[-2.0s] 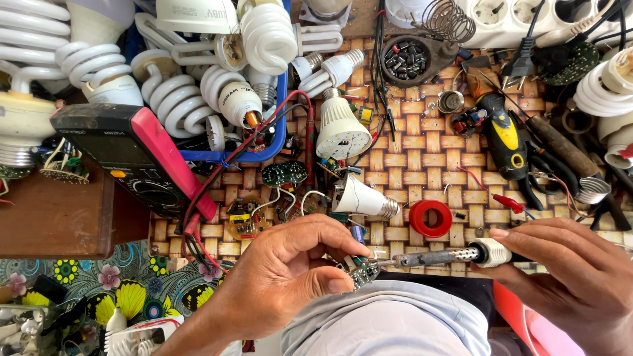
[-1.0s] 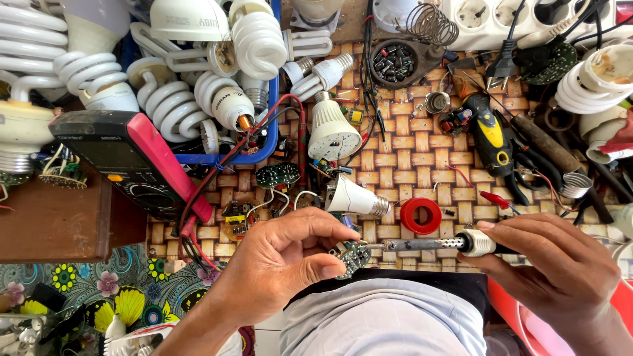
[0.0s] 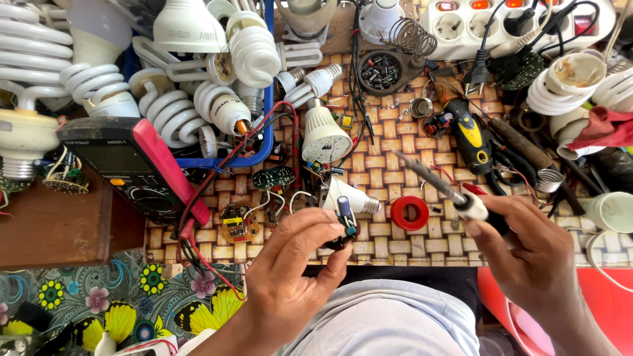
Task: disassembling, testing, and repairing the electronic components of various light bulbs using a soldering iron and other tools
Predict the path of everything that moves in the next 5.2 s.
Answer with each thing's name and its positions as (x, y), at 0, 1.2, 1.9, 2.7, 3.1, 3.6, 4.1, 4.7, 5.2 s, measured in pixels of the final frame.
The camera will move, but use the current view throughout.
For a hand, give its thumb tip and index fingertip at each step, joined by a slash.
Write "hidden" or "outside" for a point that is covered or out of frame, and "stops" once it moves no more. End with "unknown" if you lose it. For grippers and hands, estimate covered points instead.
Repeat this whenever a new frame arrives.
small round green circuit board with blue capacitor: (343, 227) (394, 181) (402, 179) (362, 165) (358, 164) (363, 178) (358, 180) (362, 185) (359, 185)
soldering iron with black and white handle: (469, 206) (420, 141) stops
knife with brown wooden handle: (500, 128) (500, 128) (513, 122) (456, 236) (443, 240) (427, 245) (426, 266) (436, 273) (432, 276)
left hand: (345, 245)/(340, 231) (378, 181)/(385, 162) (421, 201)/(396, 162) (354, 170)/(357, 153) (343, 168)/(358, 157) (344, 183)/(378, 151) (358, 203)/(364, 157) (352, 208)/(372, 161) (360, 210)/(366, 163)
right hand: (474, 225)/(480, 207) (572, 136)/(570, 130) (509, 128)/(526, 125) (468, 252)/(459, 225) (455, 258)/(446, 228) (443, 258)/(415, 232) (437, 267)/(408, 263) (449, 281)/(416, 266) (445, 284)/(414, 264)

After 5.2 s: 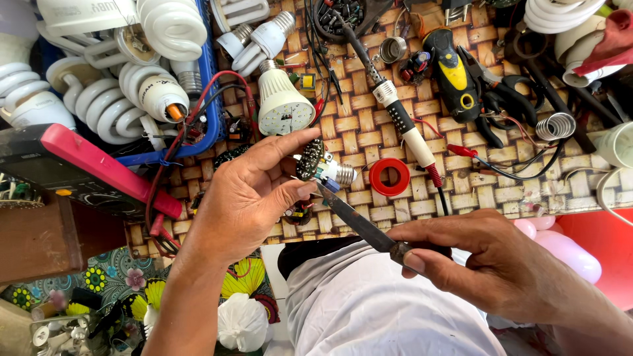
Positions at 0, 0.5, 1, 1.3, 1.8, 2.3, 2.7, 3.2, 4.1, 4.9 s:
small round green circuit board with blue capacitor: (312, 160) (314, 164) (313, 170) (312, 172) (320, 188) (323, 188) (322, 187) (329, 203) (318, 208) (308, 201)
knife with brown wooden handle: (400, 251) (399, 247) (388, 252) (386, 252) (369, 274) (373, 280) (372, 278) (365, 281) (350, 287) (348, 279)
left hand: (316, 188)/(317, 133) (311, 189)/(322, 139) (314, 197)/(324, 145) (313, 196)/(323, 148) (317, 207)/(336, 163) (316, 209)/(335, 171) (312, 202)/(335, 166) (314, 220)/(344, 183) (308, 223)/(327, 192) (303, 225)/(314, 179)
right hand: (412, 259)/(383, 237) (412, 255)/(385, 236) (397, 264)/(379, 246) (397, 263)/(379, 247) (372, 288)/(357, 280) (375, 298)/(368, 290) (374, 296)/(359, 278) (367, 291)/(361, 290) (350, 300)/(334, 284) (389, 103)/(404, 80)

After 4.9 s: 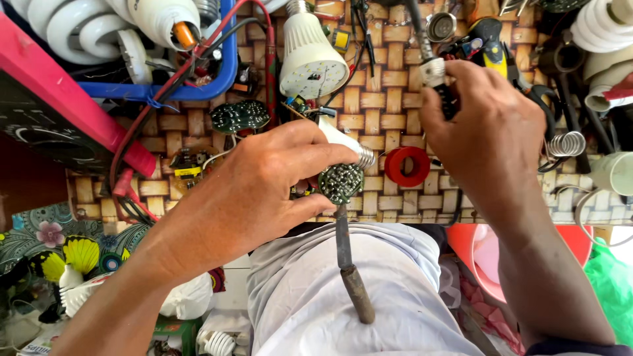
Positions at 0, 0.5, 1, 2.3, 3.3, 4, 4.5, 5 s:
small round green circuit board with blue capacitor: (340, 182) (341, 177) (352, 180) (356, 180) (357, 185) (359, 192) (365, 190) (370, 190)
soldering iron with black and white handle: (433, 73) (507, 199) (469, 219) (465, 223) (466, 231) (468, 236) stops
left hand: (327, 207)/(354, 158) (331, 205)/(358, 152) (328, 207)/(353, 176) (326, 199)/(363, 166) (333, 201)/(367, 165) (335, 210)/(373, 172) (333, 191)/(376, 166) (334, 190)/(380, 163)
right hand: (428, 85)/(450, 64) (506, 224)/(516, 182) (457, 232)/(477, 204) (453, 236)/(474, 204) (449, 243)/(477, 220) (454, 245)/(478, 224) stops

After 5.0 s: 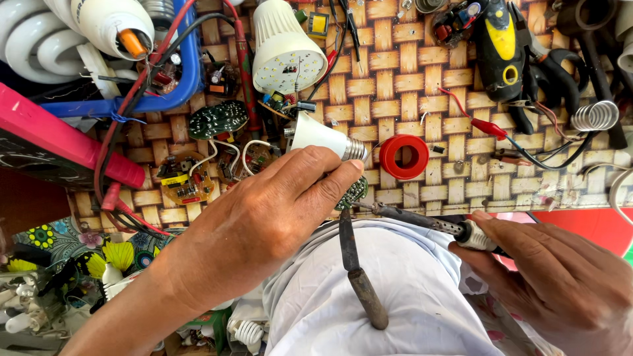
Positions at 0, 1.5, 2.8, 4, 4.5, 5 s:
small round green circuit board with blue capacitor: (351, 192) (350, 179) (351, 174) (374, 124) (367, 85) (366, 84)
soldering iron with black and white handle: (476, 235) (471, 234) (457, 237) (478, 203) (521, 130) (473, 59)
left hand: (313, 193)/(359, 162) (318, 186)/(357, 158) (315, 178)/(354, 147) (354, 141)/(378, 89) (358, 114)/(373, 44) (360, 110)/(372, 41)
right hand: (456, 242)/(486, 220) (456, 244)/(482, 219) (441, 251)/(465, 223) (461, 215)/(493, 189) (508, 145)/(543, 110) (462, 68)/(489, 39)

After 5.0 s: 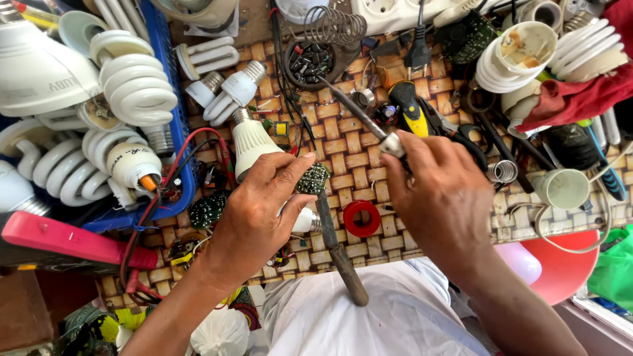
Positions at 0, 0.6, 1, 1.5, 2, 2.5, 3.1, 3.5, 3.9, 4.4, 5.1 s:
small round green circuit board with blue capacitor: (313, 179) (311, 179) (305, 173) (302, 182) (289, 174) (288, 186) (315, 210) (328, 232) (335, 240) (330, 224) (289, 195)
soldering iron with black and white handle: (393, 145) (375, 136) (375, 136) (375, 136) (375, 136) (375, 136) (375, 136) (375, 136) (375, 136) (373, 138) (409, 198)
knife with brown wooden handle: (334, 249) (333, 242) (348, 227) (352, 240) (363, 238) (352, 198) hidden hidden hidden (375, 208) (375, 208)
left hand: (313, 195)/(310, 154) (311, 195)/(310, 155) (312, 189)/(302, 153) (308, 190)/(290, 173) (300, 202)/(269, 160) (298, 215)/(272, 171) (299, 232)/(295, 200) (315, 241)/(325, 231) (326, 231)/(335, 214) (305, 225)/(310, 212) (261, 202)/(264, 193)
right hand: (384, 155)/(399, 133) (320, 249)/(336, 232) (342, 231)/(337, 222) (343, 238)/(341, 235) (360, 245)/(353, 239) (340, 201)/(348, 183) (322, 234)/(342, 215) (362, 241)/(343, 231) (357, 240)/(350, 227) (377, 157)/(394, 138) (420, 220)/(418, 196)

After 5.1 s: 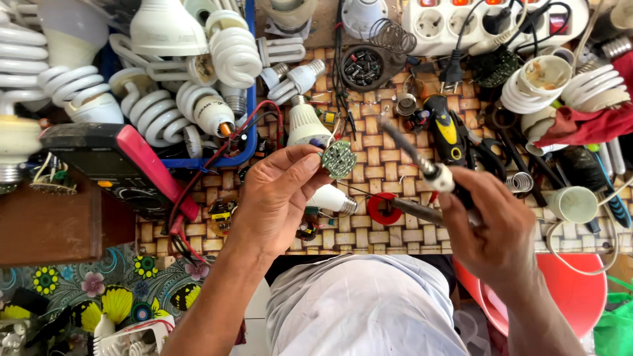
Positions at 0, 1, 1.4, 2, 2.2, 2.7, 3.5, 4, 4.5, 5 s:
small round green circuit board with blue capacitor: (338, 159) (333, 148) (338, 140) (345, 142) (346, 140) (347, 150) (348, 151) (346, 148) (338, 145) (337, 144)
soldering iron with black and white handle: (438, 178) (406, 197) (407, 193) (417, 197) (419, 196) (420, 203) (422, 204) (424, 207) (437, 214) (412, 134)
left hand: (315, 160)/(318, 154) (311, 153)/(311, 146) (319, 146)/(321, 140) (325, 147)/(328, 142) (325, 145)/(326, 139) (324, 154)/(325, 145) (327, 151)/(324, 148) (327, 152)/(323, 147) (320, 149)/(317, 145) (325, 151)/(323, 144)
right hand: (446, 197)/(446, 178) (403, 210)/(413, 188) (408, 210)/(417, 188) (419, 215)/(426, 190) (425, 211)/(428, 191) (426, 219)/(427, 196) (425, 217)/(425, 198) (426, 219)/(430, 201) (438, 228)/(443, 208) (409, 146)/(425, 133)

